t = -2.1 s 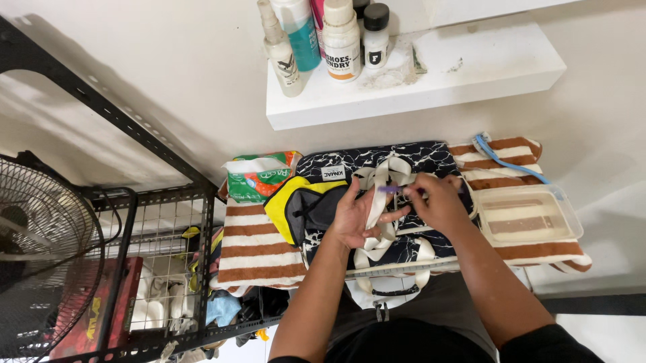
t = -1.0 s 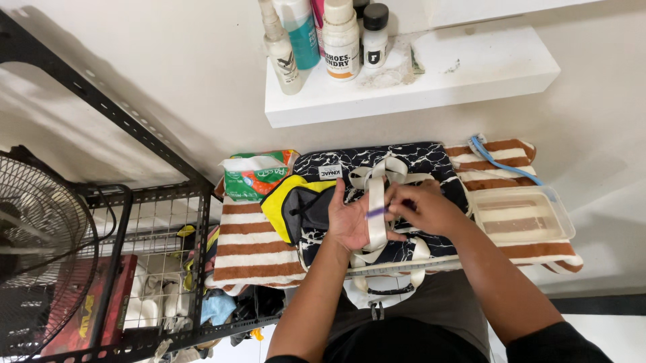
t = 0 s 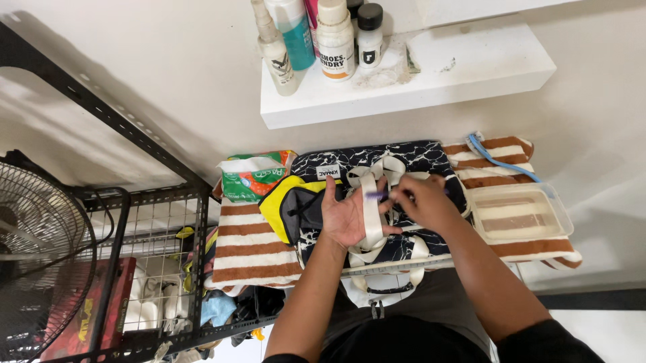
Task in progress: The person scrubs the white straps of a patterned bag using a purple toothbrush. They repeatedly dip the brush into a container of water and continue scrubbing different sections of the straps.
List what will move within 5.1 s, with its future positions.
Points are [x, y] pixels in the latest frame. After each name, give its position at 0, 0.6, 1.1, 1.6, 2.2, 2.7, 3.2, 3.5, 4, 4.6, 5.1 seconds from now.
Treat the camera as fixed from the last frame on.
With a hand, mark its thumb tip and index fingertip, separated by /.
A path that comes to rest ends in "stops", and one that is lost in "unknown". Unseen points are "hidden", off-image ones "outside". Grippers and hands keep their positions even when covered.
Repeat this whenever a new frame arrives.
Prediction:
purple toothbrush: [387, 195] [384, 201] [391, 219] [504, 222] [391, 204] [387, 212] [390, 210] [391, 197] stops
left hand: [326, 179]/[383, 178] [325, 181]/[380, 176] [376, 192]/[379, 177] [371, 209]/[379, 173] [344, 174]/[396, 185] [342, 178]/[391, 192] [361, 186]/[392, 197] [370, 192]/[386, 193] [375, 196]/[383, 201] [376, 217]/[385, 199] [376, 230]/[388, 201]
right hand: [395, 202]/[400, 204] [379, 219]/[386, 221] [402, 234]/[395, 231] [527, 240]/[517, 242] [394, 211]/[399, 212] [391, 219]/[399, 220] [394, 218]/[402, 221] [398, 206]/[407, 206] [401, 204]/[411, 207] [400, 205]/[407, 205] [400, 208]/[405, 210]

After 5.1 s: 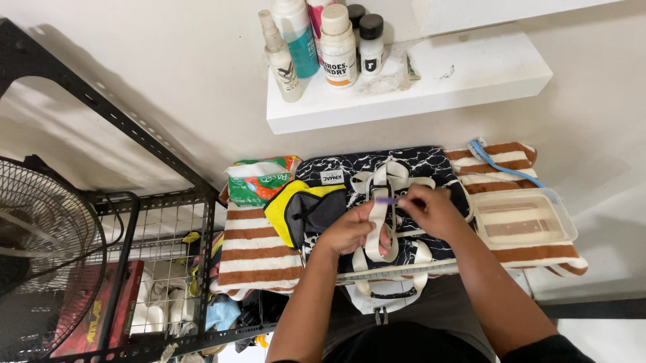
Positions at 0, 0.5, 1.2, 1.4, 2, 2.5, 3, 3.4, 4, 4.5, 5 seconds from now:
purple toothbrush: [396, 202] [408, 192] [401, 196] [397, 194] [391, 208] [395, 202] [405, 187] [399, 193] [458, 186] [510, 211] [434, 198]
left hand: [378, 234]/[390, 205] [369, 218]/[384, 205] [386, 197]/[390, 209] [384, 197]/[387, 196] [376, 192]/[384, 196] [375, 200]/[383, 204] [384, 214]/[388, 192] [385, 233]/[394, 207] [366, 237]/[380, 223] [362, 225]/[371, 225] [375, 217]/[377, 209]
right hand: [401, 211]/[406, 213] [394, 197]/[398, 213] [385, 219]/[386, 210] [395, 208]/[394, 206] [398, 214]/[406, 213] [403, 209]/[412, 211] [411, 196]/[418, 195] [403, 208]/[411, 211] [469, 191]/[476, 201] [525, 220]/[523, 228] [451, 214]/[449, 206]

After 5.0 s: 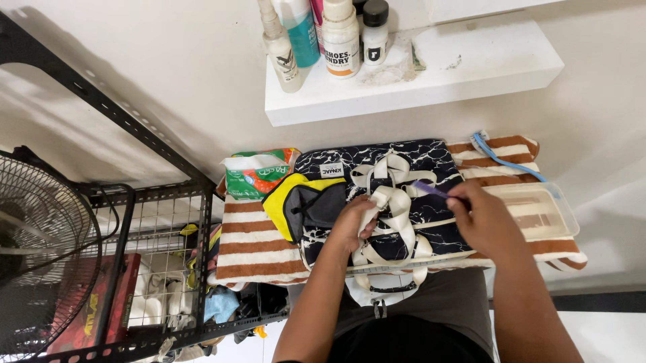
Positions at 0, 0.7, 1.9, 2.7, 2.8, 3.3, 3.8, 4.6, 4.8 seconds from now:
purple toothbrush: [436, 193] [399, 187] [395, 192] [393, 190] [394, 185] [389, 196] [392, 197] [393, 205] [438, 177]
left hand: [376, 211]/[377, 203] [382, 201]/[386, 190] [376, 199]/[382, 186] [378, 199]/[383, 183] [380, 202]/[385, 184] [373, 200]/[382, 183] [354, 183]/[386, 180] [349, 183]/[370, 183] [358, 189]/[360, 182]
right hand: [453, 209]/[451, 201] [405, 195]/[412, 196] [403, 200]/[408, 203] [396, 197]/[406, 198] [400, 192]/[409, 194] [394, 203]/[403, 206] [401, 205]/[406, 206] [401, 210]/[410, 212] [440, 189]/[448, 191]

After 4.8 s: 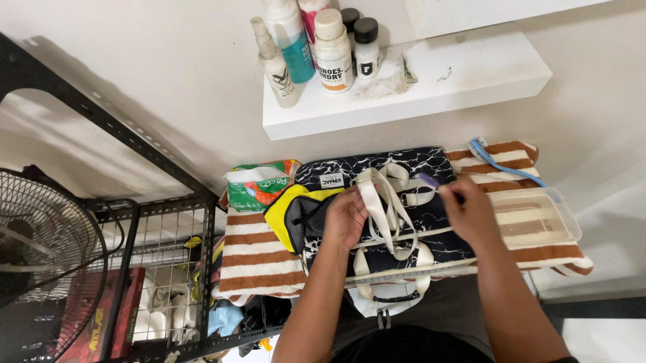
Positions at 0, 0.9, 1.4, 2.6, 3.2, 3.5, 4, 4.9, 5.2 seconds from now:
purple toothbrush: [437, 186] [461, 192] [390, 203] [402, 190] [384, 212] [386, 224] [392, 213] [386, 214] [386, 223]
white bag strap: [380, 205] [378, 203] [385, 214] [378, 207] [374, 212] [375, 212] [379, 217] stops
left hand: [358, 199]/[360, 191] [364, 192]/[369, 206] [373, 192]/[373, 210] [371, 206]/[378, 183] [370, 189]/[387, 170] [368, 187]/[386, 170] [374, 193]/[394, 175] [345, 184]/[390, 181] [343, 184]/[391, 182]
right hand: [439, 197]/[447, 199] [471, 210]/[470, 202] [397, 211]/[402, 210] [408, 199]/[415, 197] [394, 212]/[399, 211] [395, 229]/[405, 230] [403, 216]/[406, 220] [397, 220]/[407, 223] [398, 223]/[407, 226]

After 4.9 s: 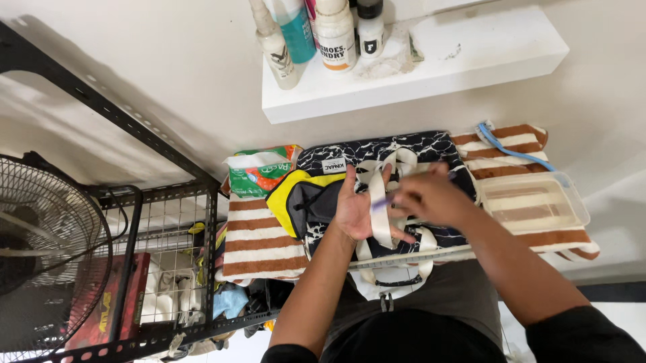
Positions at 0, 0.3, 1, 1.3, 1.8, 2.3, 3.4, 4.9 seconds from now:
purple toothbrush: [390, 201] [389, 210] [398, 193] [385, 224] [387, 230] [383, 228] [391, 192] [524, 215]
left hand: [348, 171]/[394, 167] [346, 170]/[395, 168] [344, 174]/[387, 175] [341, 174]/[394, 173] [345, 173]/[398, 174] [345, 176]/[397, 175] [339, 174]/[399, 174] [355, 215]/[369, 213]
right hand: [400, 207]/[410, 210] [402, 210]/[410, 213] [407, 202]/[417, 203] [393, 228]/[402, 233] [392, 233]/[405, 235] [387, 229]/[399, 232] [399, 199]/[409, 203] [548, 225]/[541, 231]

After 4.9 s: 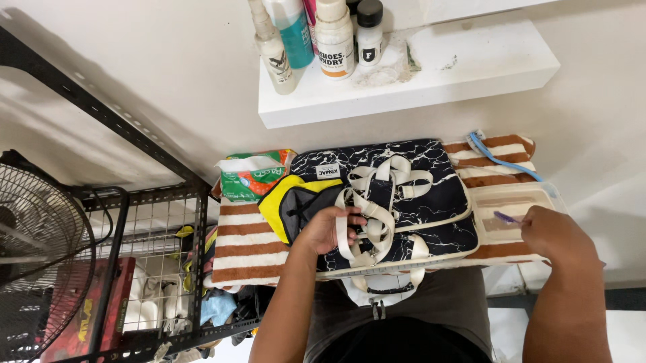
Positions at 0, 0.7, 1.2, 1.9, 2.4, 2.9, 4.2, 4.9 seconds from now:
purple toothbrush: [513, 221] [451, 187] [392, 181] [394, 177] [389, 189] [389, 190] [384, 192] [385, 196]
white bag strap: [366, 215] [365, 206] [368, 203] [382, 205] stops
left hand: [348, 220]/[362, 218] [351, 212]/[362, 192] [334, 208]/[346, 193] [387, 196]/[382, 199] [382, 198]/[384, 190] stops
right hand: [536, 231]/[529, 237] [453, 204]/[459, 199] [394, 192]/[388, 191] [405, 189]/[395, 184] [395, 195]/[402, 198] [398, 197]/[405, 201] [393, 198]/[402, 202] [394, 204]/[401, 205]

